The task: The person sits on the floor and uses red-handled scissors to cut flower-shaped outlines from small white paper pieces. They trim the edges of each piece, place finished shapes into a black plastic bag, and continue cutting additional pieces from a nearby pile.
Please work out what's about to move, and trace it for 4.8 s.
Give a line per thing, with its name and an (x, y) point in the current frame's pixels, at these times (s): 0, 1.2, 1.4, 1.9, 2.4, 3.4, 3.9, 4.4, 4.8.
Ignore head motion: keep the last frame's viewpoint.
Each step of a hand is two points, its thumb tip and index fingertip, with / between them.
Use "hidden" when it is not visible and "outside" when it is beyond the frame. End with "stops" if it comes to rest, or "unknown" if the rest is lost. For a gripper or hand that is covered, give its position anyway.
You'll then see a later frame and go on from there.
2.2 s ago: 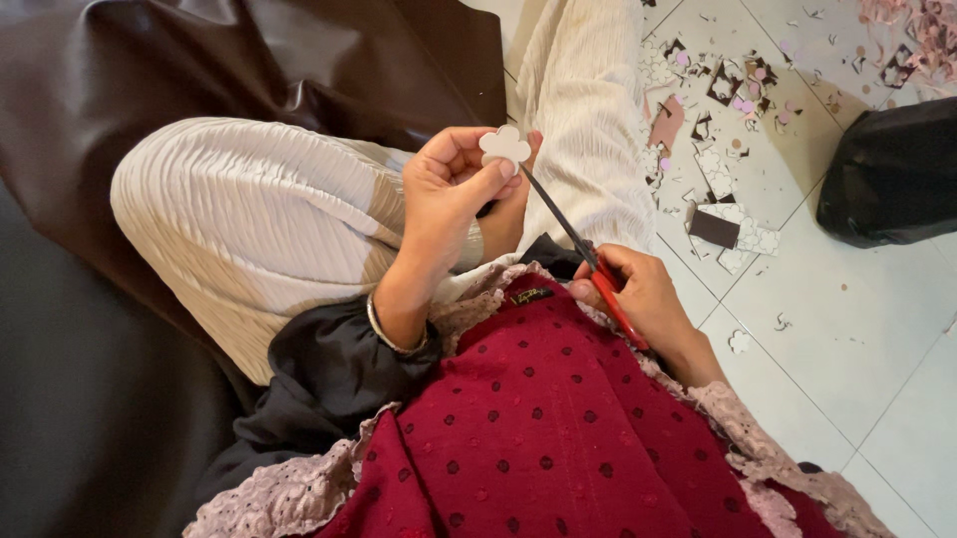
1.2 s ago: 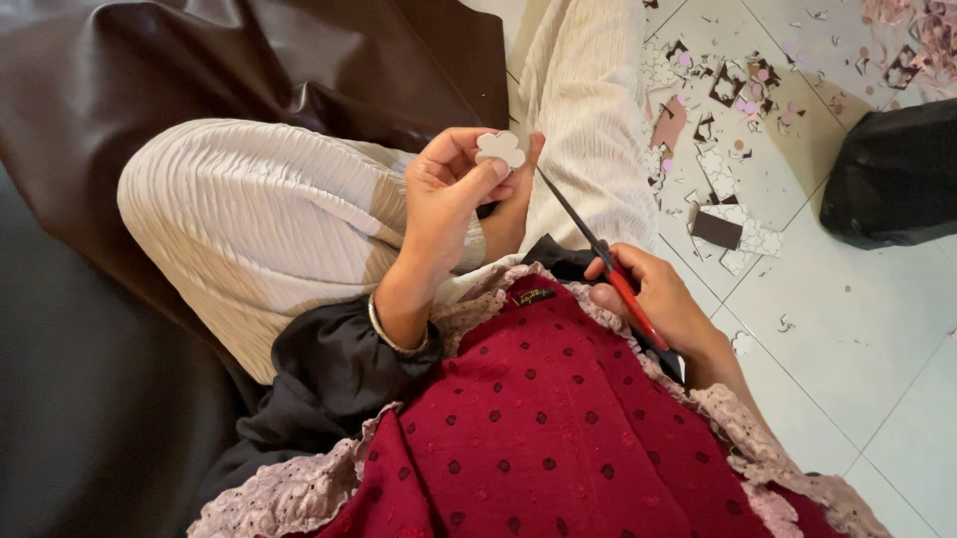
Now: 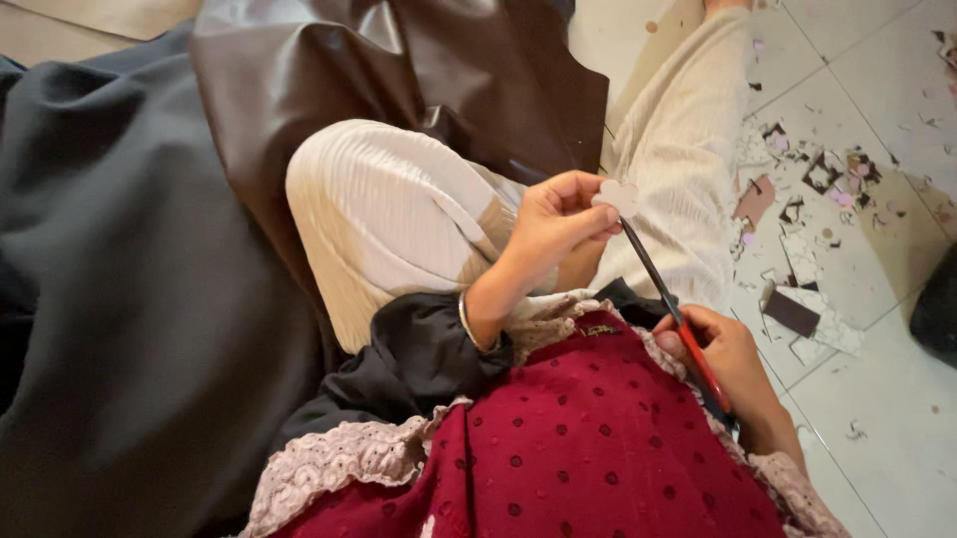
red-handled scissors: (674, 312) (662, 323) (662, 324) (754, 286) (756, 262) (748, 303) (927, 362) outside (787, 430)
white paper flower cutout: (616, 200) (606, 206) (606, 209) (627, 220) (655, 263) (669, 304) hidden hidden hidden
white paper flower cutout: (810, 437) (810, 437) (810, 437) (810, 437) (810, 437) (810, 437) (810, 437) (810, 437) (793, 400)
left hand: (609, 209)/(616, 190) (599, 213)/(605, 200) (600, 216)/(606, 203) (620, 229)/(619, 217) (643, 267)/(647, 254) (653, 299)/(661, 286) (850, 384)/(909, 357) outside outside
right hand: (658, 336)/(660, 340) (650, 342)/(658, 356) (651, 346)/(662, 361) (671, 300)/(699, 296) (672, 278)/(702, 276) (690, 307)/(720, 305) unknown

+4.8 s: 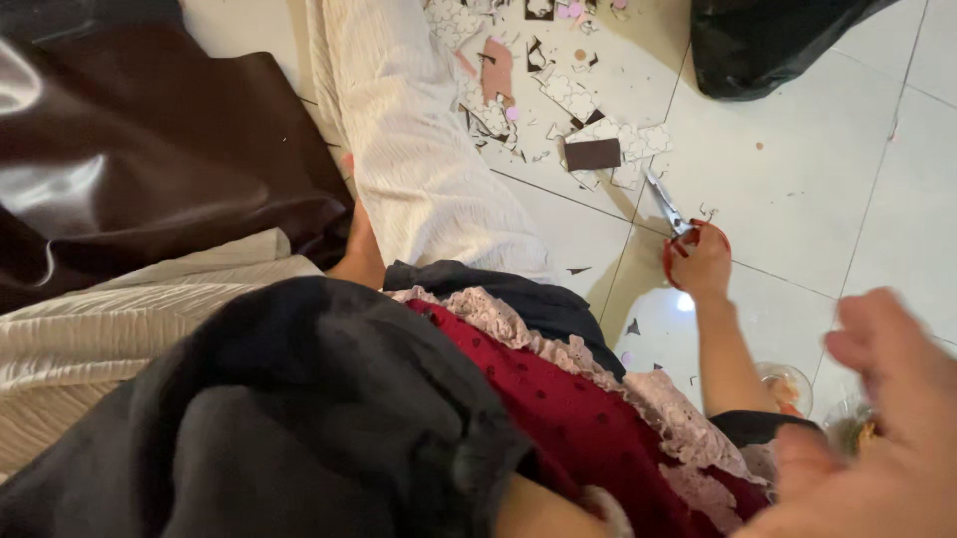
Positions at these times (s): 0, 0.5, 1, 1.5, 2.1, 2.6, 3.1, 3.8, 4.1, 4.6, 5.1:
red-handled scissors: (682, 230) (697, 212) (588, 117) (535, 126) (463, 206) (458, 215) (453, 216) (452, 219) (456, 224) (461, 222) (502, 179)
white paper flower cutout: (629, 233) (570, 209) (497, 179) (425, 189) (380, 182) (383, 198) (383, 199) (379, 206) (375, 214) (381, 220) (439, 225)
left hand: (711, 362)/(749, 332) (433, 260)/(441, 235) (454, 219)/(441, 192) (436, 178)/(439, 161) (401, 156)/(407, 155) (406, 168)/(411, 172) (405, 170)/(415, 174) (406, 178)/(409, 184) (404, 182)/(405, 190) (410, 190)/(405, 196) (440, 219)/(437, 214)
right hand: (665, 235)/(693, 221) (670, 224)/(679, 223) (535, 170)/(558, 150) (491, 174)/(502, 165) (464, 248)/(447, 226) (475, 254)/(442, 241) (467, 253)/(455, 255) (470, 268)/(461, 258) (478, 273)/(483, 261) (481, 275)/(477, 256) (470, 231)/(481, 216)

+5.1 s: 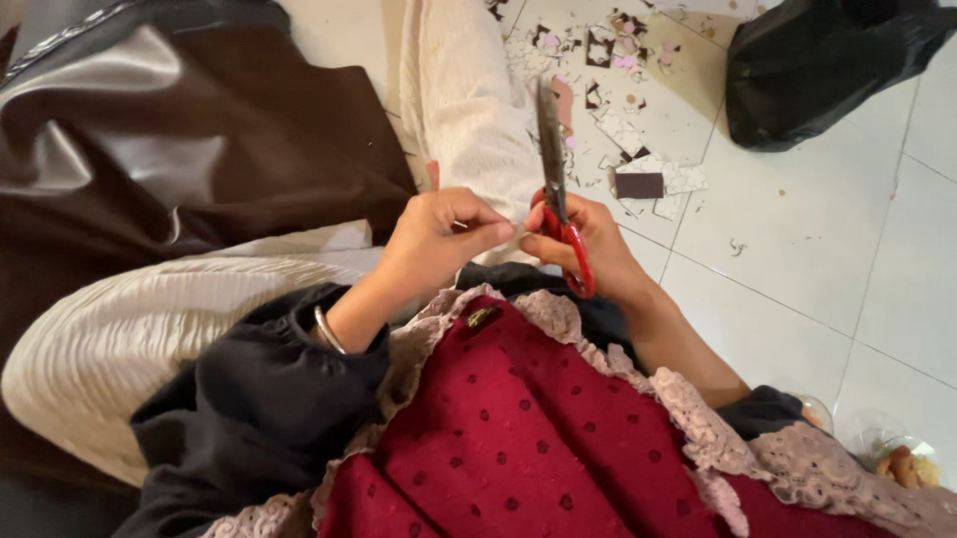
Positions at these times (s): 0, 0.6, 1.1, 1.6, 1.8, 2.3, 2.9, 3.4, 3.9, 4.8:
red-handled scissors: (558, 202) outside (643, 175) (695, 150) (719, 132) (602, 131) (533, 220) (529, 230) (532, 243) (539, 246)
white paper piece with flower outlines: hidden hidden hidden (648, 174) (649, 152) (497, 162) (479, 169) (484, 208) (487, 223) (490, 236)
left hand: (505, 231)/(499, 228) (447, 223)/(447, 180) (450, 232)/(452, 195) (470, 219)/(474, 186) (477, 212)/(478, 171) (478, 179)/(478, 167) (492, 192)/(487, 168) (498, 191)/(502, 178) (498, 198)/(497, 203) (504, 211)/(496, 217)
right hand: (524, 246)/(535, 234) outside (624, 187)/(658, 165) (683, 162)/(705, 148) (686, 144)/(710, 131) (553, 172)/(566, 153) (523, 260)/(509, 230) (528, 267)/(514, 255) (542, 277)/(500, 252) (558, 294)/(518, 278)

